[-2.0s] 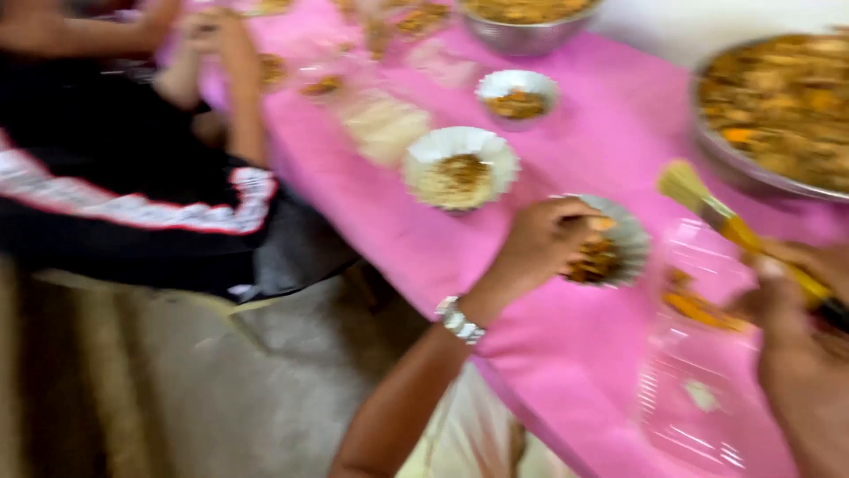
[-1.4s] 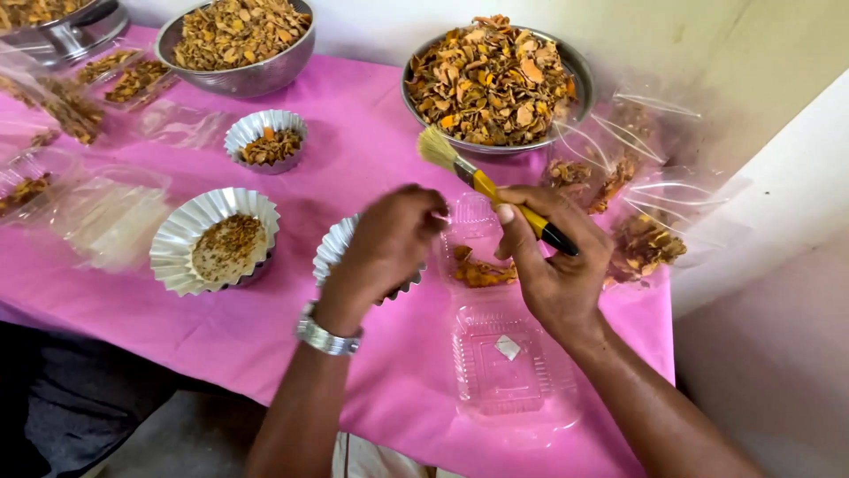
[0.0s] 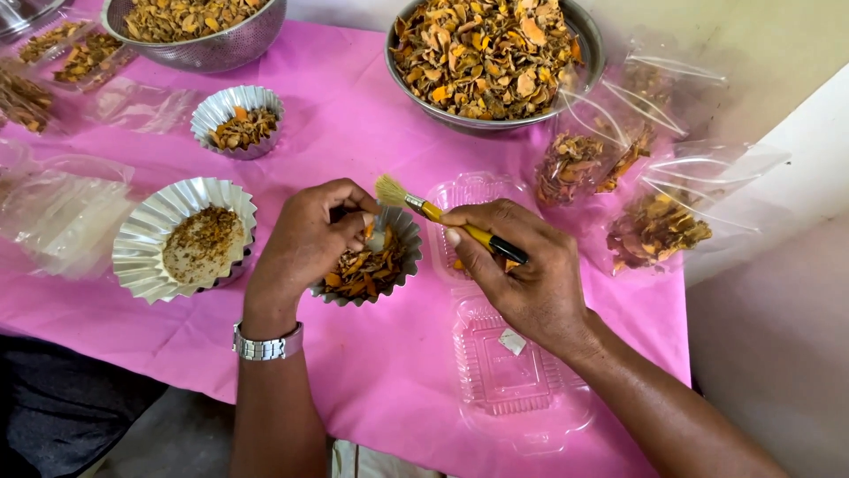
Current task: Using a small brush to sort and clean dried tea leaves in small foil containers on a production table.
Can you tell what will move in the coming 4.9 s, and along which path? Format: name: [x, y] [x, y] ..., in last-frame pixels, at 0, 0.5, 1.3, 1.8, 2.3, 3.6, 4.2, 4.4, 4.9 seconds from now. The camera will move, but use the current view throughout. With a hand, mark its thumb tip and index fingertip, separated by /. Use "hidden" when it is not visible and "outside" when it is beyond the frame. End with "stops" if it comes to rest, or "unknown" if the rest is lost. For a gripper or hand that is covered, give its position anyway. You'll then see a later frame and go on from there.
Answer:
yellow and black paintbrush: [448, 220] [428, 234] [438, 230] [426, 246] [426, 240] [467, 202] [429, 243] [431, 233] [439, 230]
dried orange-brown slice: [369, 228] [354, 206] [362, 214] [358, 207] hidden hidden hidden hidden hidden
left hand: [365, 221]/[378, 214] [354, 204]/[362, 204] [357, 204]/[359, 208] [350, 202]/[364, 202] [352, 202]/[358, 208] [371, 224]/[378, 226] [366, 200]/[362, 203] [356, 199]/[359, 198] [360, 204]/[361, 202]
right hand: [451, 226]/[446, 221] [438, 249]/[432, 234] [449, 247]/[442, 222] [435, 260]/[429, 244] [440, 260]/[430, 239] [478, 221]/[473, 200] [437, 260]/[431, 237] [441, 252]/[434, 227] [450, 244]/[441, 222]

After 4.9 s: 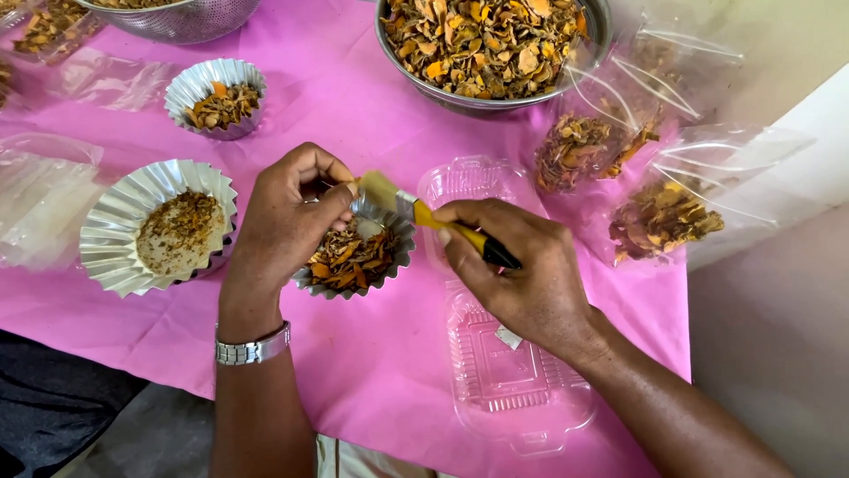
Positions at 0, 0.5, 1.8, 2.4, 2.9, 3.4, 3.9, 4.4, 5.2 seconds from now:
yellow and black paintbrush: [436, 220] [479, 179] [470, 189] [485, 208] [491, 208] [496, 209] [503, 187] [485, 219] [487, 200]
dried orange-brown slice: [357, 182] [383, 190] hidden hidden hidden hidden hidden hidden hidden
dried orange-brown slice: hidden hidden [377, 223] [378, 195] [371, 196] [360, 180] [358, 175] [362, 185] [363, 188]
left hand: [351, 191]/[352, 189] [378, 205]/[374, 203] [372, 226]/[379, 220] [371, 200]/[371, 189] [362, 198]/[375, 196] [363, 183]/[363, 182] [361, 177]/[362, 175] [356, 175]/[358, 170] [362, 178]/[356, 181]
right hand: [448, 235]/[439, 211] [488, 197]/[479, 178] [478, 208]/[474, 191] [490, 216]/[484, 202] unknown

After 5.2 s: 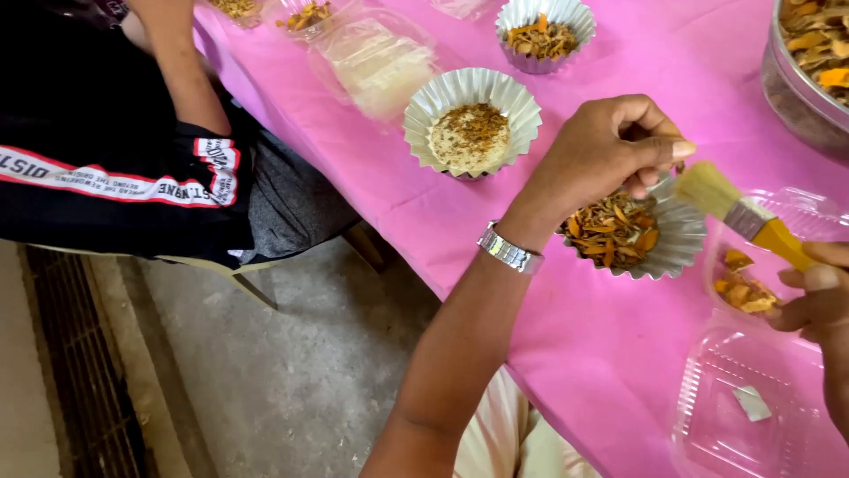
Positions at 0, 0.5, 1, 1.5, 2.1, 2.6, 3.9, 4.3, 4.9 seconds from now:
yellow and black paintbrush: [783, 242] [777, 262] outside outside outside [815, 251] outside outside outside
dried orange-brown slice: [681, 163] [664, 173] [747, 244] hidden hidden hidden hidden hidden hidden
dried orange-brown slice: hidden hidden hidden hidden [652, 210] [671, 162] hidden hidden hidden
left hand: [689, 153]/[675, 154] [681, 146]/[659, 155] [753, 213]/[757, 224] [638, 215]/[642, 222] [650, 213]/[662, 218] [667, 166]/[671, 169] [633, 239]/[631, 250] [624, 236]/[626, 234] [627, 233]/[632, 236]
right hand: [822, 289]/[786, 325] [781, 276]/[779, 257] outside outside outside [825, 271]/[823, 244] outside outside outside

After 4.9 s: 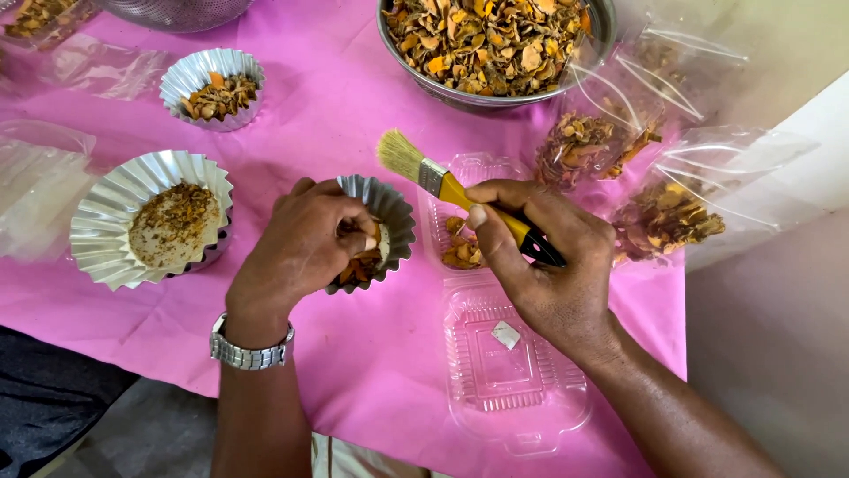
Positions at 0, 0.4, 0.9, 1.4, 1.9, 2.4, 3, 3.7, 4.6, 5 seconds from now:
yellow and black paintbrush: [467, 198] [460, 202] [426, 229] [452, 209] [436, 222] [507, 159] [478, 178] [467, 188] [450, 205] [462, 192]
dried orange-brown slice: hidden hidden [347, 182] [359, 178] [350, 177] [456, 225] hidden hidden hidden hidden
left hand: [367, 246]/[373, 247] [345, 251]/[358, 264] [351, 188]/[367, 185] [348, 182]/[365, 176] [344, 172]/[357, 176] [447, 225]/[464, 202] [360, 229]/[366, 239] [364, 226]/[358, 236] [357, 186]/[363, 183] [361, 188]/[364, 178]
right hand: [476, 213]/[472, 194] [470, 216]/[465, 197] [441, 249]/[430, 225] [466, 229]/[458, 206] [448, 238]/[439, 213] [518, 180]/[513, 159] [486, 196]/[486, 175] [474, 203]/[471, 184] [456, 221]/[450, 198] [469, 208]/[466, 188]

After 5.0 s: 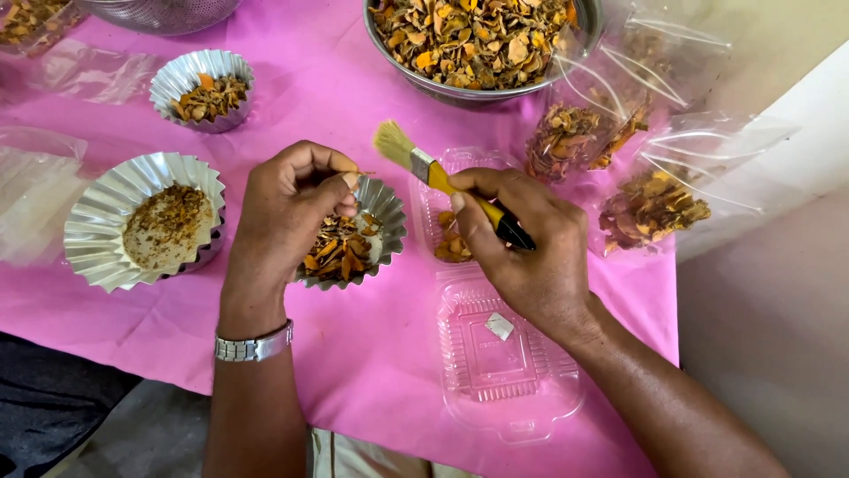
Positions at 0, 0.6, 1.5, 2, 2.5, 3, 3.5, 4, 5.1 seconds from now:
yellow and black paintbrush: [451, 185] [500, 153] [468, 175] [438, 198] [420, 222] [448, 198] [442, 200] [500, 156] [471, 178]
dried orange-brown slice: [365, 174] [432, 202] hidden hidden hidden hidden hidden hidden hidden
dried orange-brown slice: hidden hidden hidden [359, 191] [342, 160] [341, 163] [348, 173] [375, 176] hidden
left hand: [353, 184]/[356, 174] [418, 205]/[432, 200] [347, 213]/[349, 212] [360, 189]/[358, 187] [342, 168]/[345, 166] [336, 160]/[338, 164] [342, 161]/[342, 156] [370, 161]/[370, 165] [346, 268]/[366, 244]
right hand: [459, 200]/[456, 181] [509, 168]/[507, 148] [475, 188]/[473, 170] [453, 216]/[441, 191] [431, 235]/[422, 219] [455, 208]/[447, 191] [455, 217]/[447, 194] [516, 169]/[506, 155] [480, 192]/[475, 171]

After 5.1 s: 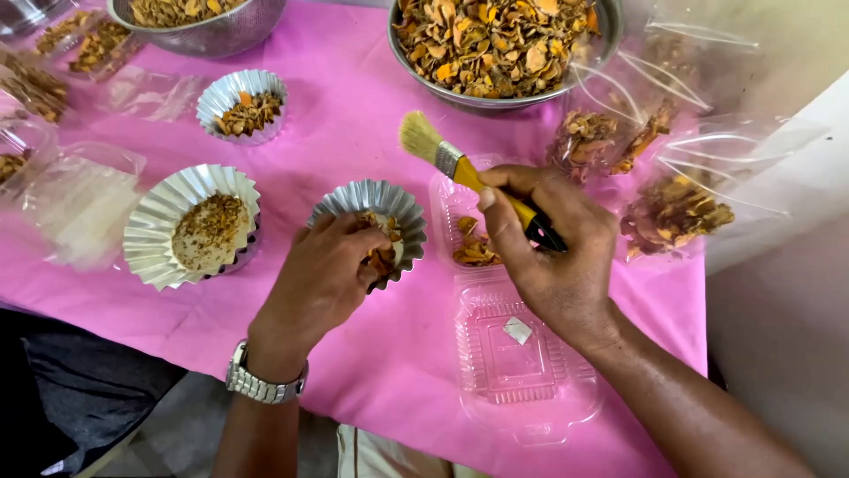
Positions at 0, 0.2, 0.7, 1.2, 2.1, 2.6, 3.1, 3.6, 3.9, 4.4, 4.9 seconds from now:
yellow and black paintbrush: [479, 182] [484, 182] [453, 213] [427, 247] [439, 235] [434, 241] [503, 162] [495, 174] [486, 184] [438, 243] [431, 240]
dried orange-brown slice: hidden [375, 247] [360, 233] [336, 234] [337, 223] [344, 225] [455, 222] hidden hidden hidden hidden
left hand: [367, 270]/[387, 247] [358, 254]/[367, 261] [340, 238]/[370, 220] [327, 239]/[335, 202] [332, 238]/[336, 219] [332, 227]/[333, 221] [450, 218]/[457, 209] [358, 251]/[353, 252] [356, 249]/[351, 254] [331, 235]/[332, 244] [334, 232]/[338, 237]
right hand: [487, 195]/[484, 176] [492, 194]/[486, 176] [460, 226]/[453, 207] [434, 258]/[427, 246] [444, 244]/[436, 234] [437, 253]/[430, 241] [510, 173]/[506, 158] [497, 183]/[497, 171] [485, 191]/[484, 175] [440, 244]/[436, 236] [432, 250]/[425, 237]

